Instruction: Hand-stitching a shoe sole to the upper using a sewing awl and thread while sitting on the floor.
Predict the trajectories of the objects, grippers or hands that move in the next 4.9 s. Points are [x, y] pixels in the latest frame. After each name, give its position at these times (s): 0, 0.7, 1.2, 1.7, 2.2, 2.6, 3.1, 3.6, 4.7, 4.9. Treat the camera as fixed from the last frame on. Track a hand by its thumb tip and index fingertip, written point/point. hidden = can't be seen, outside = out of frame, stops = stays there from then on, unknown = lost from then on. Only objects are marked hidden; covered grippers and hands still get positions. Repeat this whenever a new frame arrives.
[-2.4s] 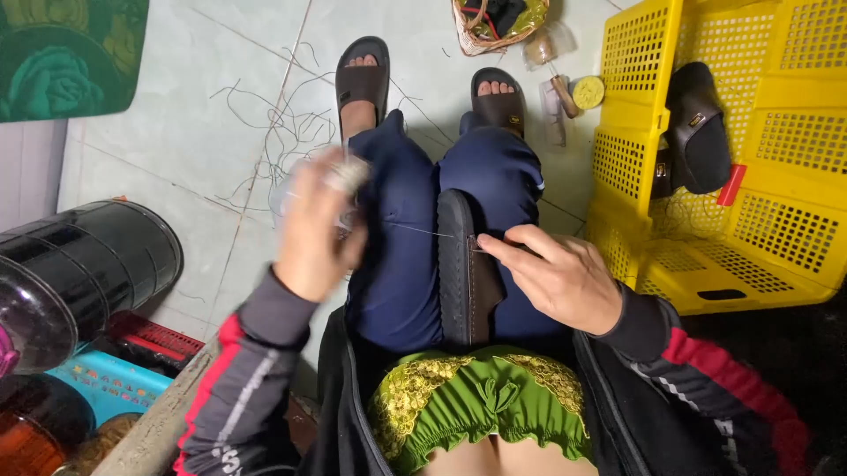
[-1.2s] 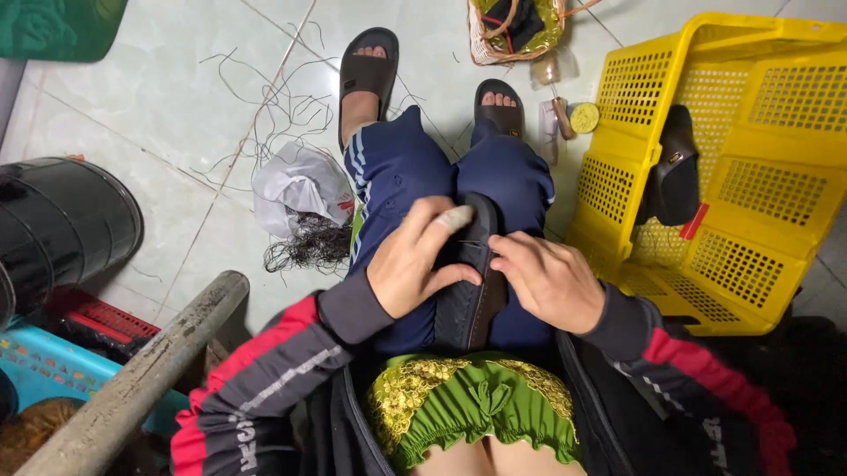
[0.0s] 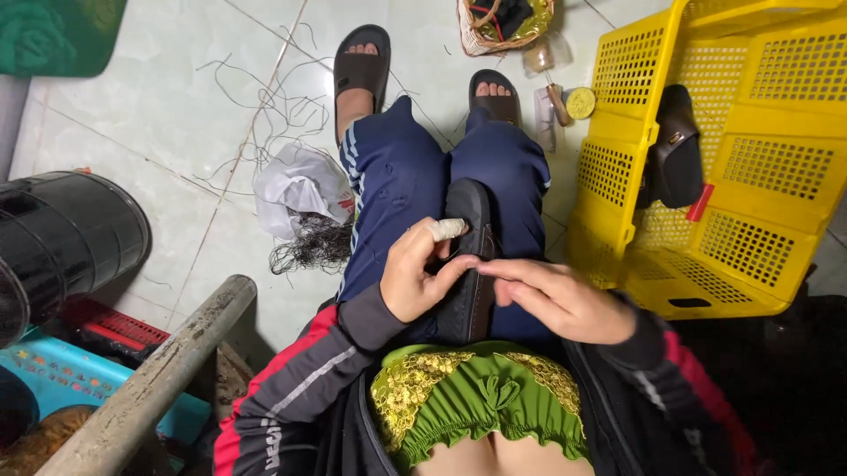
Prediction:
brown slide sandal: [467, 264] [468, 264] [474, 272] [476, 268] [476, 268] [473, 268] [474, 271] [484, 276] [495, 268] [493, 264]
wooden-handled sewing awl: hidden [524, 226] [529, 252] [525, 281] [536, 254] [531, 244] [582, 275] hidden hidden hidden
red thread snips: hidden hidden hidden [581, 272] [581, 272] [581, 272] [581, 272] [581, 272] [562, 251] [521, 224]
length of stitching thread: hidden [502, 253] [495, 223] [446, 231] [475, 247] [474, 238] [452, 232] hidden hidden hidden
left hand: [480, 259]/[466, 226] [478, 257]/[470, 234] [480, 261]/[472, 242] [424, 226]/[416, 204] [422, 241]/[448, 248] [475, 267]/[446, 241] [393, 218]/[373, 237] [515, 243]/[512, 236] [502, 227]/[496, 222] [493, 223]/[488, 221]
right hand: [515, 288]/[484, 268] [520, 220]/[499, 222] [500, 241]/[497, 239] [501, 266]/[491, 274] [505, 248]/[501, 249] [504, 239]/[503, 236] [544, 266]/[546, 253] [590, 301]/[592, 296] [568, 254]/[558, 243] [533, 232]/[527, 207]

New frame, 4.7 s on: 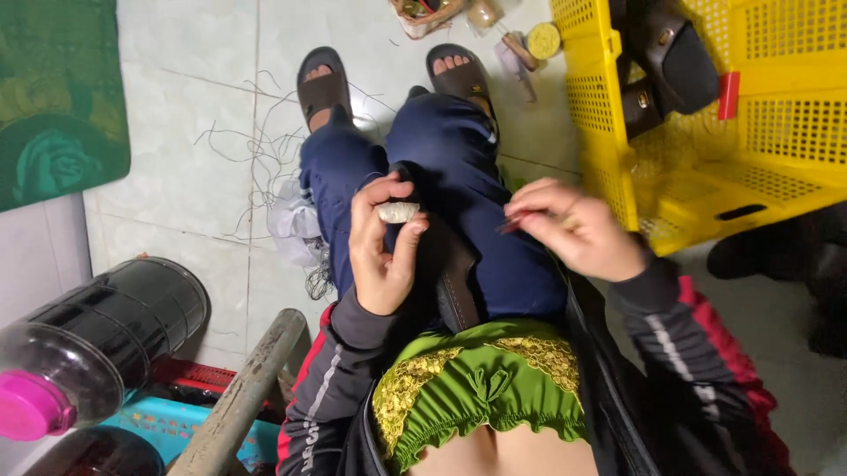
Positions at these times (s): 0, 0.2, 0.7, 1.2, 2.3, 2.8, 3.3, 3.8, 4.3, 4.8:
brown slide sandal: [441, 258] [439, 255] [437, 257] [436, 262] [432, 295] [432, 295] [435, 265] [493, 201] [507, 206] hidden
wooden-handled sewing awl: hidden hidden [489, 220] [487, 220] hidden hidden [558, 228] [680, 187] hidden hidden
red thread snips: [516, 219] [454, 207] [449, 215] [446, 215] [403, 278] [385, 204] [503, 290] [656, 227] [722, 286] outside
left hand: [425, 219]/[423, 214] [418, 217]/[417, 215] [422, 215]/[421, 214] [418, 216]/[418, 217] [395, 249]/[385, 249] [194, 247]/[100, 246] [227, 227]/[205, 238] [394, 227]/[357, 188] [329, 230]/[293, 193] [336, 205]/[305, 173]
right hand: [525, 221]/[510, 213] [474, 210]/[455, 189] [441, 227]/[439, 197] [442, 225]/[440, 201] [427, 222]/[434, 228] [396, 212]/[414, 179] [491, 237]/[521, 218] [623, 215]/[625, 197] [614, 239]/[630, 211] outside

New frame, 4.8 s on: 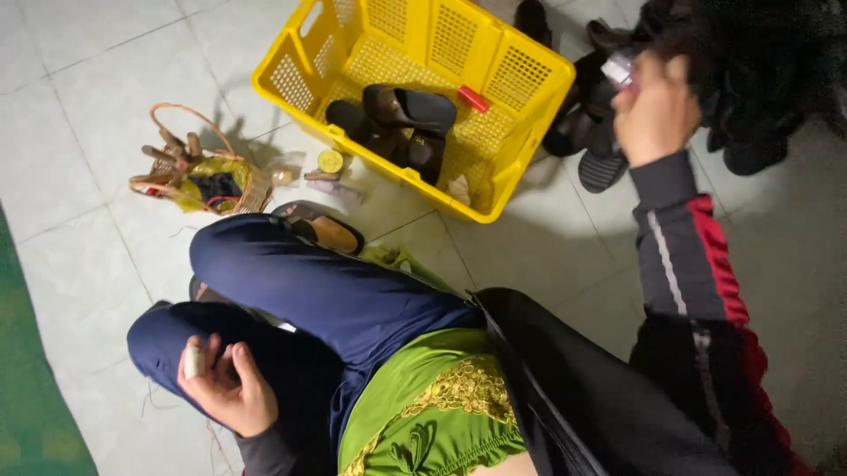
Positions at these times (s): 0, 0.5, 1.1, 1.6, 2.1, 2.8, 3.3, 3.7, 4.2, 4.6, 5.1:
brown slide sandal: [409, 107] [409, 107] [409, 107] [409, 107] [409, 107] [464, 131] [413, 130] [315, 316] [308, 330] [304, 340] [298, 352]
wooden-handled sewing awl: hidden hidden hidden hidden [463, 131] [467, 157] [469, 168] [436, 221] [383, 304] [395, 313] hidden
red thread snips: [625, 79] [426, 213] [415, 254] [422, 251] [429, 249] stops
left hand: [240, 349]/[197, 340] [271, 344]/[212, 343] [273, 345]/[232, 340] [264, 337]/[229, 325] [257, 344]/[225, 323] [205, 334]/[155, 322] [236, 344]/[191, 328] [350, 379]/[297, 317] [391, 367]/[311, 368] [405, 358]/[326, 355] [412, 363]/[326, 353]
right hand: [632, 101]/[640, 66] [436, 226]/[435, 211] [442, 243]/[437, 242] [427, 254]/[433, 262] [450, 143]/[450, 138] [454, 147]/[455, 146] [454, 136]/[459, 131] [376, 328]/[356, 299] [359, 339]/[348, 312] [374, 330]/[344, 303] [416, 343]/[384, 351]

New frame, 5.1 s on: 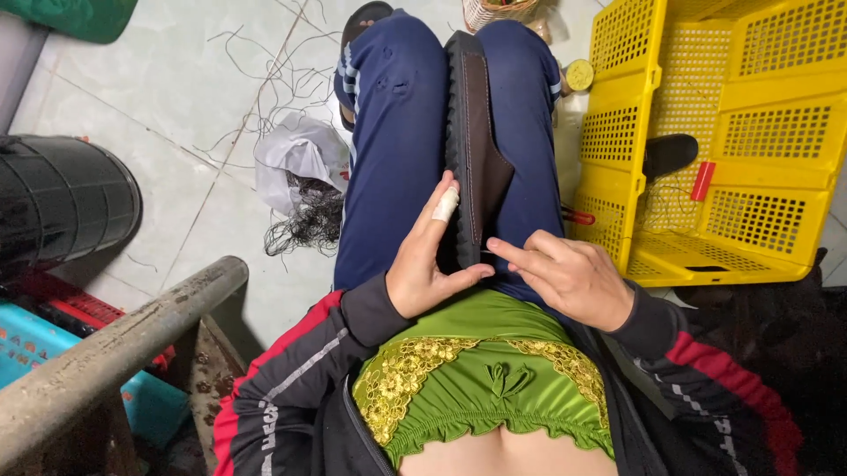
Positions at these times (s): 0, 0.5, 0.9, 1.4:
brown slide sandal: [475, 156] [465, 152] [457, 149] [465, 157]
right hand: [522, 262]/[493, 238] [524, 256]/[485, 235] [526, 262]/[487, 238] [511, 247]/[507, 248]

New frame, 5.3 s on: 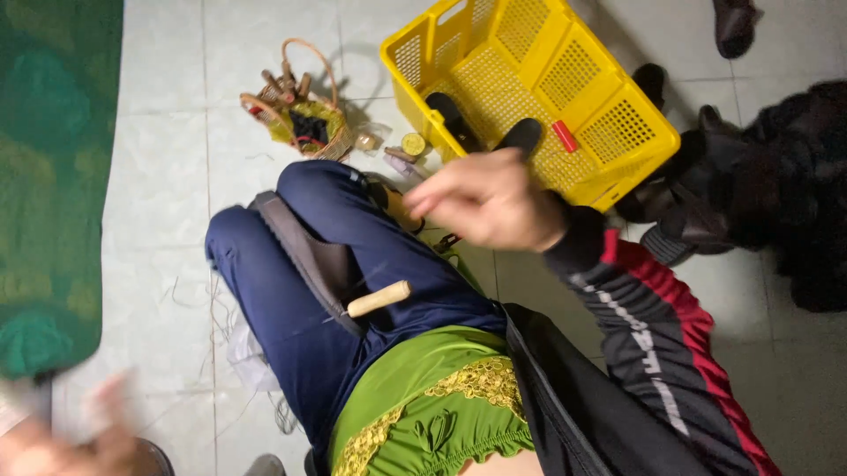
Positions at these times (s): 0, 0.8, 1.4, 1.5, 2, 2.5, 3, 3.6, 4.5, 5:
brown slide sandal: [312, 262] [312, 262] [312, 262] [312, 262] [346, 255] [324, 264] [332, 258] [323, 262] [330, 260] [320, 273]
wooden-handled sewing awl: [377, 299] [377, 299] [369, 325] [375, 321] [411, 314] hidden hidden [417, 302] hidden hidden
length of stitching thread: hidden hidden [327, 339] hidden hidden hidden hidden [379, 324] [390, 334] [420, 280]
right hand: [424, 201]/[417, 201] [453, 195]/[442, 192] [336, 320]/[333, 312] [362, 327]/[360, 315] [404, 314]/[387, 309] [501, 237]/[473, 226] [418, 303]/[388, 310] [416, 309]/[383, 311] [393, 323]/[371, 314] [527, 108]/[493, 81]

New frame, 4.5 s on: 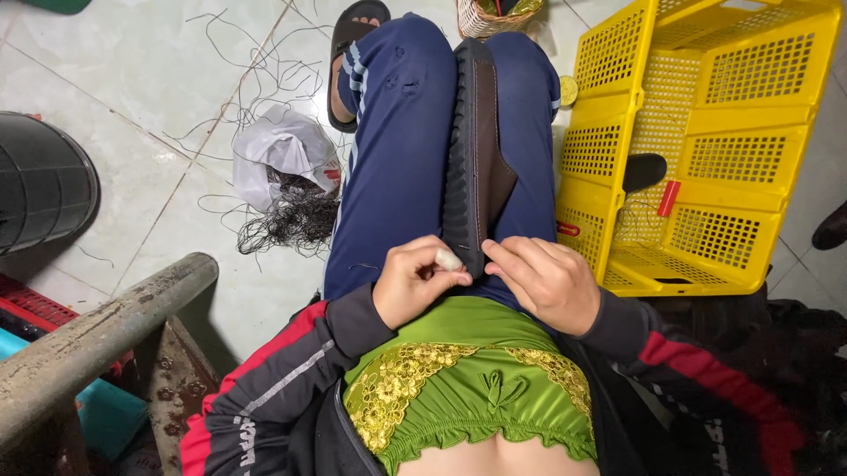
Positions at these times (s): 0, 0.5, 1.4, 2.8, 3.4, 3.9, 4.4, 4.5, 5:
brown slide sandal: [476, 156] [480, 168] [484, 168] [468, 178] [464, 168] [454, 165] [469, 154] stops
wooden-handled sewing awl: hidden hidden hidden [523, 284] hidden hidden [526, 299] [526, 307] [530, 294]
length of stitching thread: [463, 264] [517, 234] hidden hidden hidden hidden [388, 260] stops
left hand: [471, 275]/[461, 268] [480, 280]/[455, 202] [489, 294]/[480, 220] [476, 294]/[461, 219] [472, 301]/[460, 293] [478, 272]/[469, 253] [492, 299]/[477, 298] [492, 297]/[479, 295] [482, 274]/[492, 271]
right hand: [494, 263]/[482, 240] [792, 171]/[803, 121] [523, 246]/[507, 206] [511, 286]/[479, 263] [502, 280]/[500, 265] [524, 280]/[506, 268] [505, 301]/[500, 297] [501, 309]/[498, 308] [510, 296]/[504, 297]

